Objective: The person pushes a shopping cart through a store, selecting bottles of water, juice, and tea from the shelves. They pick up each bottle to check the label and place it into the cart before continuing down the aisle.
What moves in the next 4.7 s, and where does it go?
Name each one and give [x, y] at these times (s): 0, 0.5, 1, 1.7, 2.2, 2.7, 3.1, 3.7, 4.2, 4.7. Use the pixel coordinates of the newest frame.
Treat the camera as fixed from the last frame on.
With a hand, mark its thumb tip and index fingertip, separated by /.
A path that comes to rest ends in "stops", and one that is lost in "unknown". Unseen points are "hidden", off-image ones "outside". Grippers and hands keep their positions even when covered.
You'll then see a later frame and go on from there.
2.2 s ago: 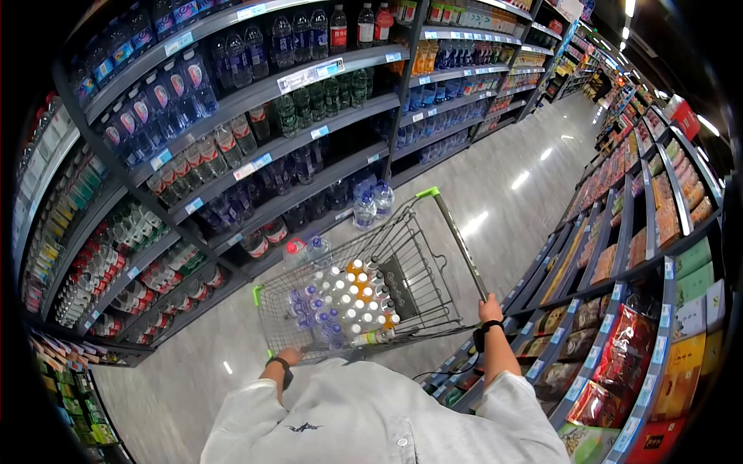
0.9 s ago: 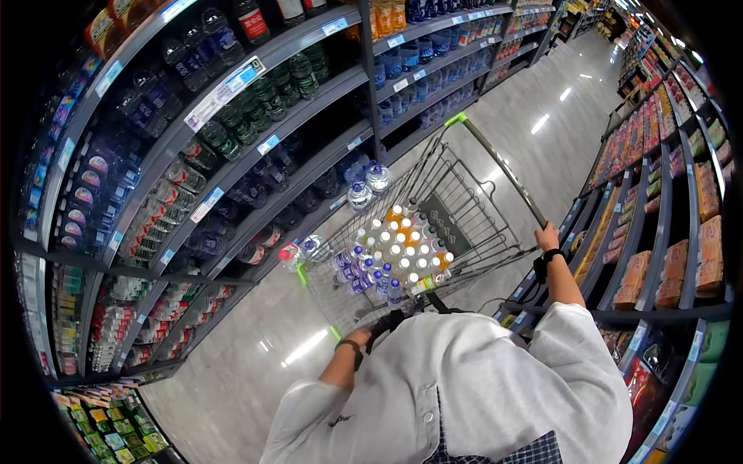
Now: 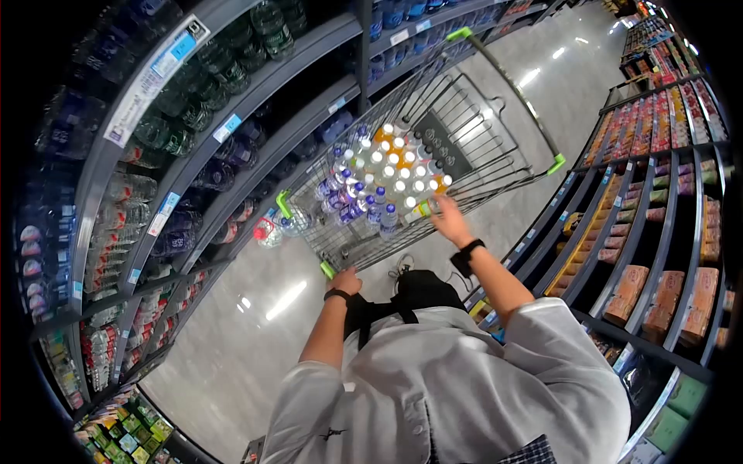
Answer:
metal shopping cart with green corners: [412, 168] [390, 140] stops
purple-label water bottle: hidden [360, 196] [250, 184] [46, 192] [52, 160] stops
purple-label water bottle: hidden hidden hidden hidden hidden hidden hidden [336, 184] [282, 201] [98, 146]
left hand: [358, 279]/[353, 267] [314, 257]/[317, 251] [271, 228]/[273, 184] [57, 200]/[36, 195] [64, 172]/[58, 167] [67, 198]/[59, 194] [311, 186]/[314, 178] [342, 197]/[331, 192] [302, 226]/[288, 177] [129, 200]/[115, 170]
right hand: [434, 213]/[436, 192] [354, 191]/[364, 186] [273, 194]/[278, 177] [71, 208]/[60, 167] [80, 188]/[70, 163] [308, 191]/[305, 190] [366, 187]/[368, 188] [337, 181]/[344, 174] [292, 213]/[284, 193] [92, 198]/[95, 144]

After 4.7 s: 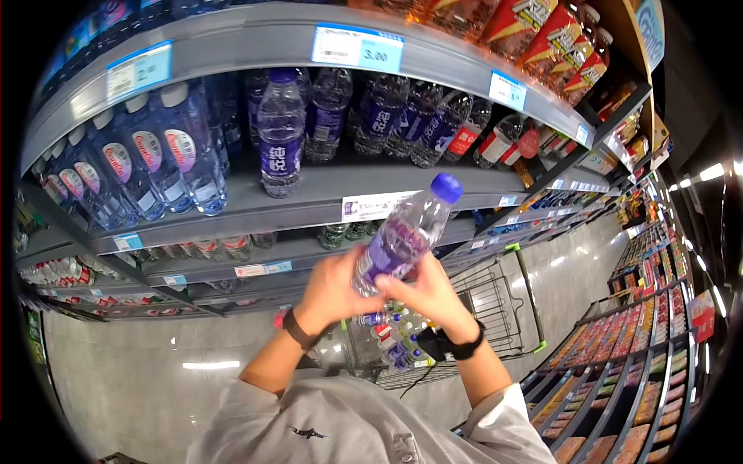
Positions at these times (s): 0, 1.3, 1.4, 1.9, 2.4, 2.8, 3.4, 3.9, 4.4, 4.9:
purple-label water bottle: [404, 237] hidden hidden hidden [324, 136] stops
purple-label water bottle: hidden [377, 312] [377, 312] [380, 315] [376, 336] [368, 340] [303, 259] [412, 147] [374, 126] hidden
left hand: [386, 294]/[374, 253] [361, 315]/[362, 311] [370, 327]/[371, 324] [384, 326]/[376, 315] [379, 346]/[373, 327] [369, 351]/[362, 322] [284, 272]/[261, 225] [368, 210]/[352, 161] [360, 209]/[354, 178] [378, 330]/[380, 327]
right hand: [386, 274]/[398, 229] [417, 309]/[414, 308] [417, 329]/[413, 329] [391, 320]/[396, 310] [379, 330]/[383, 324] [375, 337]/[380, 324] [296, 310]/[292, 234] [367, 173]/[389, 146] [358, 160]/[371, 143] [439, 318]/[434, 316]

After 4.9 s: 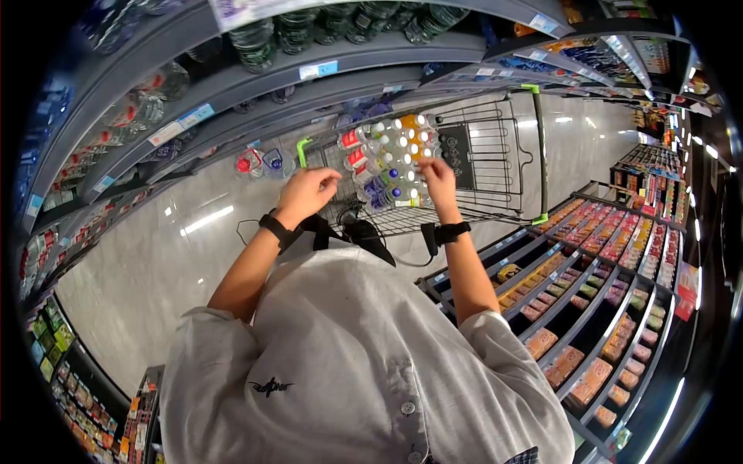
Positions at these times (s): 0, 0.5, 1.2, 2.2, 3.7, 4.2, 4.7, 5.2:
purple-label water bottle: [381, 200] [387, 197] [409, 183] hidden hidden hidden hidden hidden
purple-label water bottle: [377, 184] [377, 184] hidden hidden [378, 186] [404, 105] outside hidden
left hand: [334, 179]/[337, 174] [380, 206]/[376, 196] [388, 203]/[391, 170] outside [374, 198]/[370, 179] [385, 141]/[404, 138] [426, 13]/outside outside
right hand: [423, 161]/[417, 158] [391, 195]/[397, 187] [436, 170]/[430, 165] unknown

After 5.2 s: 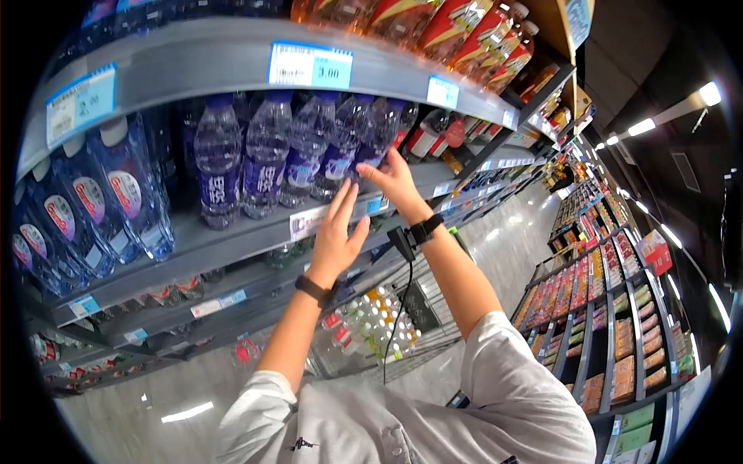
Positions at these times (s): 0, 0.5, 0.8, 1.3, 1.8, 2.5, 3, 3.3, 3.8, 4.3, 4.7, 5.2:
red-label water bottle: hidden hidden [362, 331] [358, 336] [401, 327] [452, 247] [411, 141] [399, 141] [393, 141] stops
red-label water bottle: hidden hidden [348, 326] [348, 326] [348, 326] [348, 326] [348, 326] [348, 326] [348, 326] [349, 330] [338, 342] [348, 341]
left hand: [367, 216]/[355, 183] [347, 290]/[350, 284] [357, 337]/[356, 330] [363, 346]/[355, 343] [394, 345]/[388, 328] [417, 270]/[425, 234] [405, 208]/[402, 169] [396, 208]/[395, 177] [363, 306]/[366, 303] [341, 347]/[339, 345] [338, 343]/[333, 341] [347, 355]/[341, 344]
right hand: [359, 164]/[369, 145] [396, 242]/[392, 239] [374, 328]/[373, 323] [361, 335]/[362, 328] [415, 318]/[412, 310] [433, 251]/[431, 242] [396, 153]/[407, 145] [393, 153]/[398, 143] [386, 291]/[383, 290] [350, 312]/[359, 315] [337, 338]/[345, 335] [351, 333]/[353, 329]

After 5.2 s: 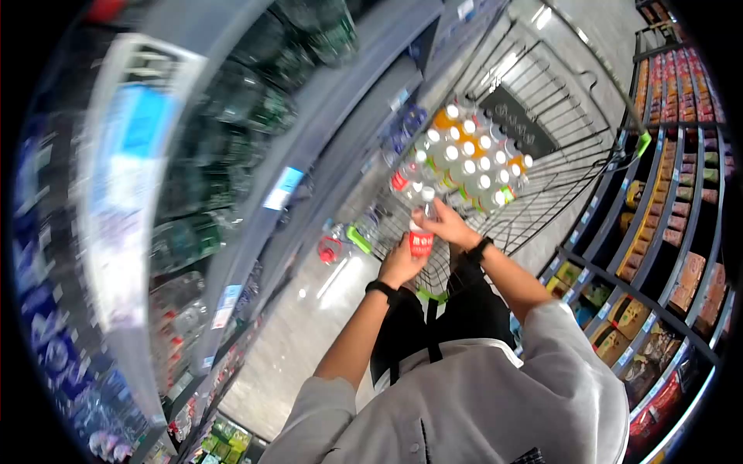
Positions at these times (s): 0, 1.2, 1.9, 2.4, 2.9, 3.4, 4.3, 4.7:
red-label water bottle: [405, 175] [405, 175] [405, 175] [405, 184] [414, 288] [611, 163] hidden hidden

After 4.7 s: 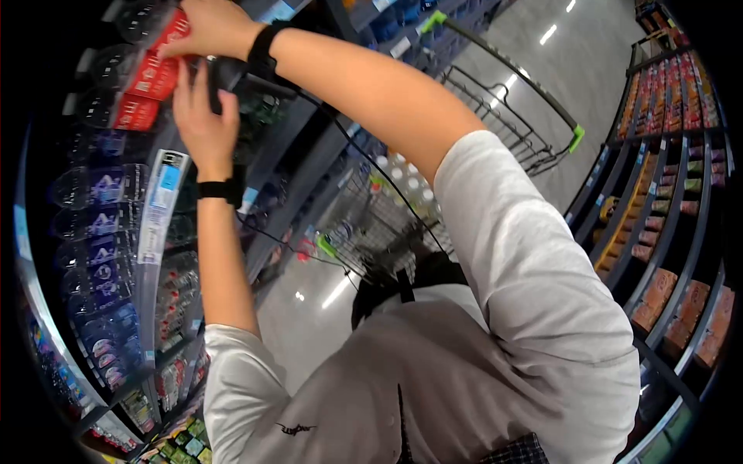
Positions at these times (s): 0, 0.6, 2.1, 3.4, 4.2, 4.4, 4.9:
metal shopping cart with green corners: [424, 180] [424, 180] [424, 180] [449, 183] [509, 190] [516, 176] [526, 131]
green-label clear drink bottle: hidden [439, 211] [375, 267] [403, 389] [442, 304] [474, 281] [509, 256]
left hand: [221, 85]/[207, 55] [401, 225]/[403, 220] [383, 302]/[355, 271] [418, 396]/[409, 385] [460, 315]/[447, 303] [494, 290]/[481, 277] [535, 260]/[515, 257]
right hand: [163, 56]/[187, 13] [436, 212]/[443, 200] [367, 302]/[379, 268] [585, 176]/[589, 172] [626, 202]/[631, 202] [637, 186]/[637, 183] [635, 130]/[640, 121]

